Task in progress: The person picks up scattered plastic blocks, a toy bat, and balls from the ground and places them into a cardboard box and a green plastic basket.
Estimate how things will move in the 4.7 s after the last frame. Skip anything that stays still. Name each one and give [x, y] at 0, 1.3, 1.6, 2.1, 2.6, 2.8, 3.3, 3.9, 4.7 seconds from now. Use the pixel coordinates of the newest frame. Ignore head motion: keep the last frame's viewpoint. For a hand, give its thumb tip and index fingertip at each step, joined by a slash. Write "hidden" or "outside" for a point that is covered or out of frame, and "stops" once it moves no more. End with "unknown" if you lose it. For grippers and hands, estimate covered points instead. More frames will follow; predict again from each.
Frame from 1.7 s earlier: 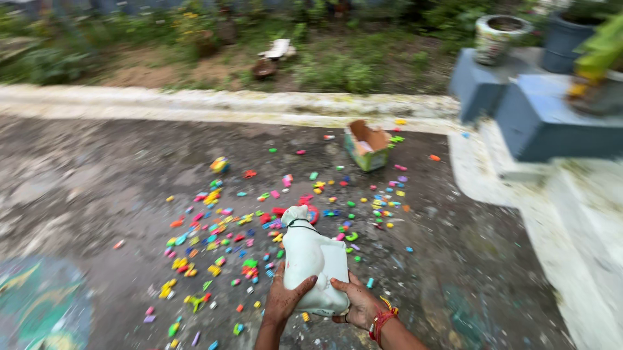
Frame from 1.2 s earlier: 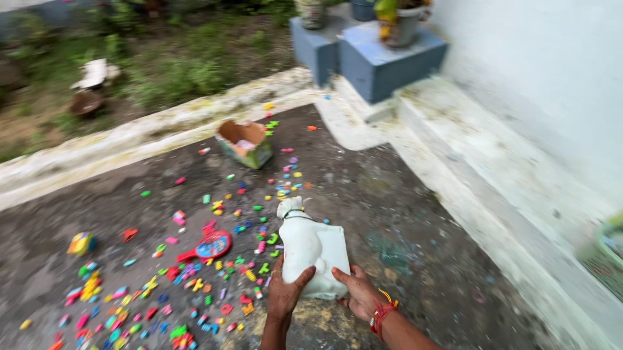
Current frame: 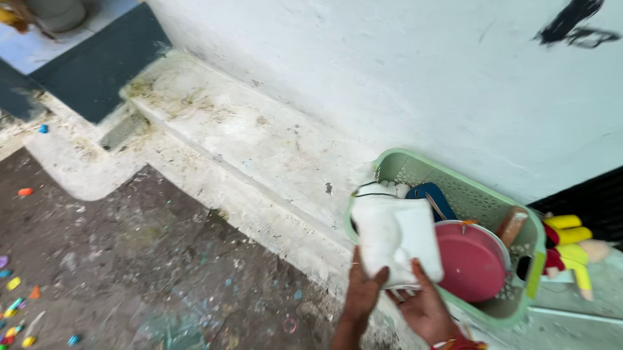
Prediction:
left hand: [386, 270]/[357, 248] [375, 256]/[363, 245] [276, 305]/[260, 302] outside outside outside outside outside outside
right hand: [414, 263]/[400, 262] [334, 269]/[336, 251] [277, 317]/[264, 294] outside outside outside outside outside outside

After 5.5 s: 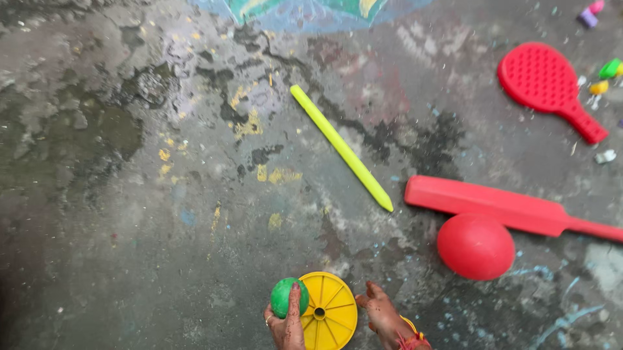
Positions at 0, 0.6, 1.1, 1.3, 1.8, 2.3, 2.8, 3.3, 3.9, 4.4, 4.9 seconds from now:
small green ball: [289, 297] [293, 281] [363, 272] [358, 286] hidden hidden hidden hidden hidden hidden hidden
yellow spoked plastic disc: [320, 312] [324, 283] [390, 254] [404, 279] hidden hidden hidden hidden hidden hidden hidden
left hand: [294, 286]/[272, 302] [300, 274]/[281, 280] [380, 257]/[348, 245] [378, 254]/[360, 248] [510, 253]/[408, 213] unknown
right hand: [359, 296]/[369, 284] [360, 296]/[370, 281] [394, 286]/[390, 271] [404, 298]/[395, 280] [491, 285]/[497, 250] unknown

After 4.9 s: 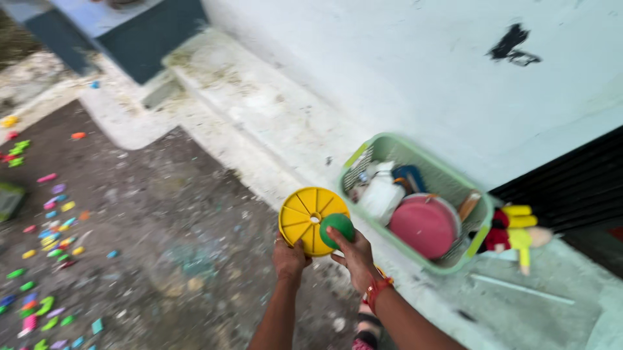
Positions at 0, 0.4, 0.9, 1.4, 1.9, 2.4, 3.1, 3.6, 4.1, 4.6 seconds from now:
small green ball: [337, 230] [395, 203] [386, 195] [397, 192] [435, 186] hidden hidden hidden hidden hidden
yellow spoked plastic disc: [314, 221] [379, 191] [372, 176] [374, 171] [378, 178] [378, 178] [378, 178] hidden hidden hidden
left hand: [302, 241]/[285, 232] [364, 218]/[344, 206] [372, 213]/[358, 196] [389, 203]/[380, 183] [413, 207]/[417, 187] [387, 205]/[384, 187] [312, 292]/[294, 264] outside outside outside
right hand: [333, 229]/[335, 227] [390, 199]/[391, 203] [380, 196]/[389, 192] [388, 191]/[405, 186] [421, 197]/[443, 195] [390, 199]/[397, 185] [327, 259]/[319, 236] outside outside outside

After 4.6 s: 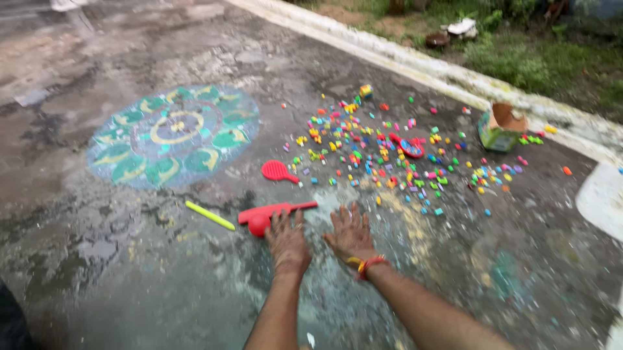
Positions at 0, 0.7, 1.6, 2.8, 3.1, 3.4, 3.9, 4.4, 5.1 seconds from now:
left hand: [300, 246]/[297, 212] [240, 188]/[235, 163] [224, 156]/[224, 140] [255, 180]/[255, 166] [263, 191]/[260, 181] [266, 196]/[265, 185] [268, 204]/[268, 193] [261, 208]/[260, 205] [263, 221]/[256, 230]
right hand: [324, 237]/[335, 213] [255, 183]/[267, 168] [229, 148]/[242, 141] [261, 175]/[271, 168] [265, 189]/[275, 180] [267, 194]/[276, 185] [281, 206]/[280, 196] [266, 211]/[274, 208] [262, 212]/[274, 224]

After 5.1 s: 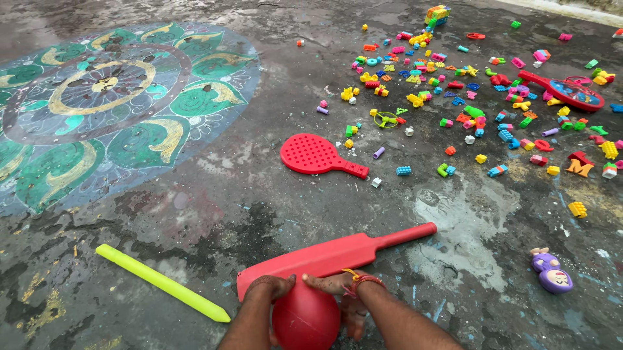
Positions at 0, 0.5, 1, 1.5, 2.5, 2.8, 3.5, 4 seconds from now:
red plastic ball: [306, 317] [313, 284] [324, 217] [331, 182] hidden hidden hidden hidden
left hand: [294, 277]/[278, 293] [298, 239]/[291, 268] [290, 193]/[299, 197] [292, 170]/[303, 174] unknown
right hand: [301, 277]/[325, 294] [322, 236]/[323, 272] [342, 184]/[340, 194] [352, 150]/[348, 171] outside unknown

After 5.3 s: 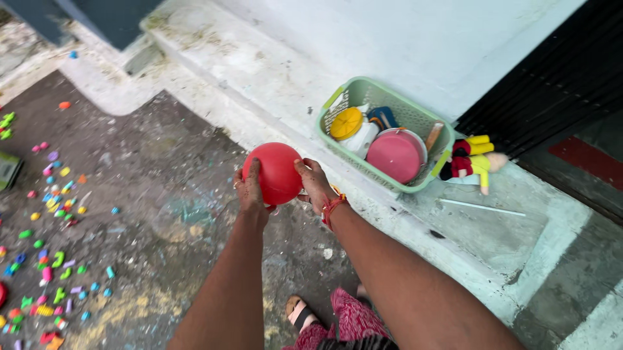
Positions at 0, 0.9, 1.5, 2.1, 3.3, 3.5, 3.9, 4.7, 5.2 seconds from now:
red plastic ball: [274, 173] [378, 148] [420, 137] [428, 139] [421, 142] [421, 142] [421, 142] [421, 142] hidden
left hand: [255, 160]/[245, 169] [376, 128]/[357, 128] [418, 137]/[409, 122] [423, 171]/[408, 148] [387, 155]/[377, 140] [371, 151]/[360, 135] [338, 156]/[324, 138] [305, 263]/[279, 244] [267, 327]/[233, 315]
right hand: [297, 160]/[302, 161] [400, 144]/[400, 146] [429, 141]/[445, 132] [425, 146]/[444, 124] [389, 157]/[391, 151] [375, 152]/[379, 142] [339, 153]/[342, 141] [306, 261]/[300, 233] [268, 321]/[253, 289]

